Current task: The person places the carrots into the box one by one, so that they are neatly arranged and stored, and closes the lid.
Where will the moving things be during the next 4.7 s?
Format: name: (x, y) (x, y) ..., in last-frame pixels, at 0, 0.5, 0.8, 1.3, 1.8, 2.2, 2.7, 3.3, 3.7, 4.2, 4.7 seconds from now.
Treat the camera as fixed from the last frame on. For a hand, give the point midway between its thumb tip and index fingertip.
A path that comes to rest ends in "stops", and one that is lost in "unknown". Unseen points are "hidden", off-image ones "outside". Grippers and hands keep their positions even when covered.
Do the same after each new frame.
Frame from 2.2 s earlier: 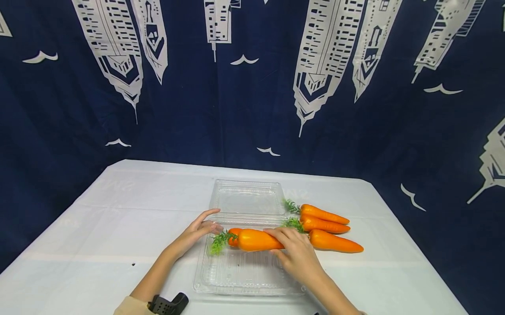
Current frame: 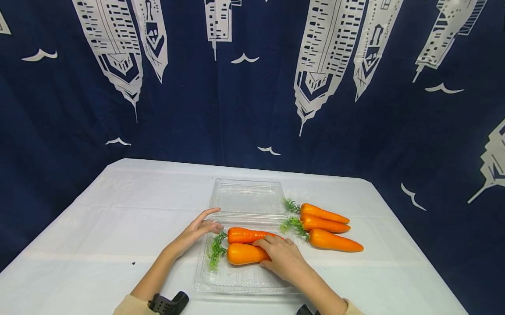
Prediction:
right hand: (262, 254) (263, 253) (265, 249) (273, 245) (285, 242) (300, 240) (318, 237) (334, 233) (341, 230) (341, 232) (338, 235)

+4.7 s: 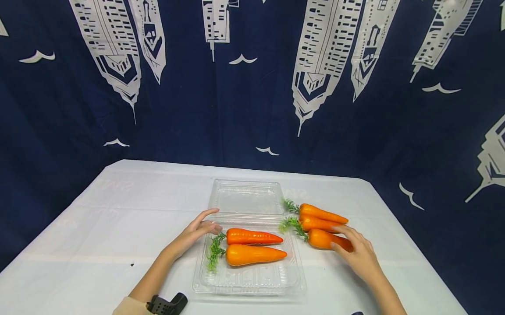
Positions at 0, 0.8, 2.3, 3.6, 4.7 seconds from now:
right hand: (336, 235) (330, 242) (331, 246) (336, 243) (337, 239)

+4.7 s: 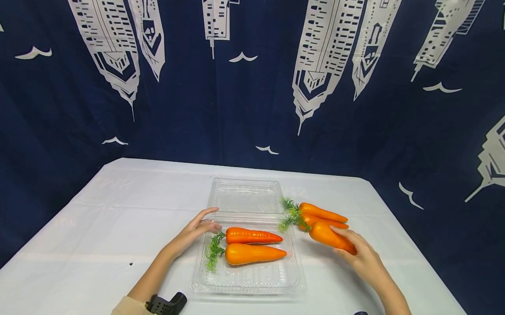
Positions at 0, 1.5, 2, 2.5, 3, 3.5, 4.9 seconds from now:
orange toy carrot with green leaves: (332, 238) (309, 247) (304, 251) (296, 256) (289, 258) (281, 262) (252, 268)
right hand: (337, 239) (316, 249) (308, 254) (300, 258) (294, 261) (287, 263) (255, 269)

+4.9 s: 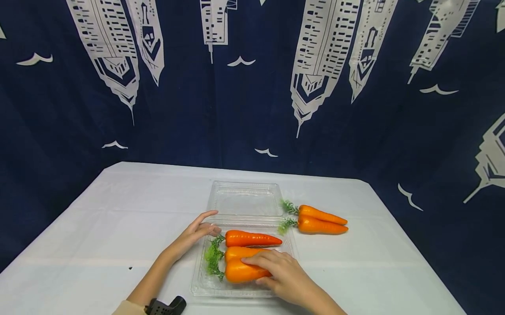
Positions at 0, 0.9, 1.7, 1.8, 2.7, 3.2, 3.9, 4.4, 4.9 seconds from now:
right hand: (254, 272) (252, 279) (255, 277) (257, 278) (267, 266) (274, 256) (287, 242) (297, 232) (303, 225)

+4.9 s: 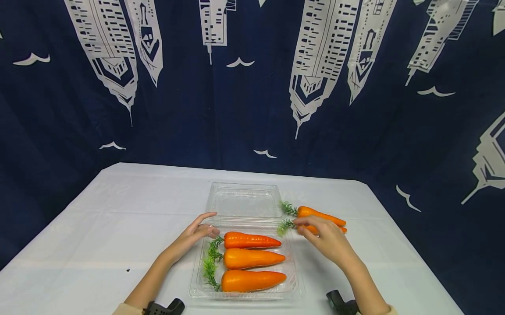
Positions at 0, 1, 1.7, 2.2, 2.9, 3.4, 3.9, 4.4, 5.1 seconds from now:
right hand: (302, 226) (315, 221) (320, 225) (320, 229) (318, 232) (318, 232) (319, 231) (321, 231) (325, 230)

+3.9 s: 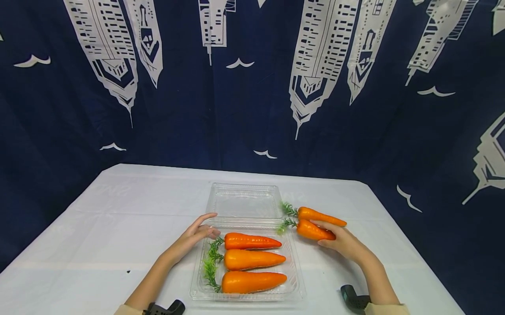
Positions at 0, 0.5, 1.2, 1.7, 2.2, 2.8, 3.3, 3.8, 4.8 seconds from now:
orange toy carrot with green leaves: (318, 232) (320, 231) (322, 230) (324, 229) (327, 228) (332, 227) (337, 226) (336, 226) (316, 227)
right hand: (320, 232) (322, 232) (326, 231) (327, 230) (329, 229) (335, 229) (339, 227) (337, 226) (320, 227)

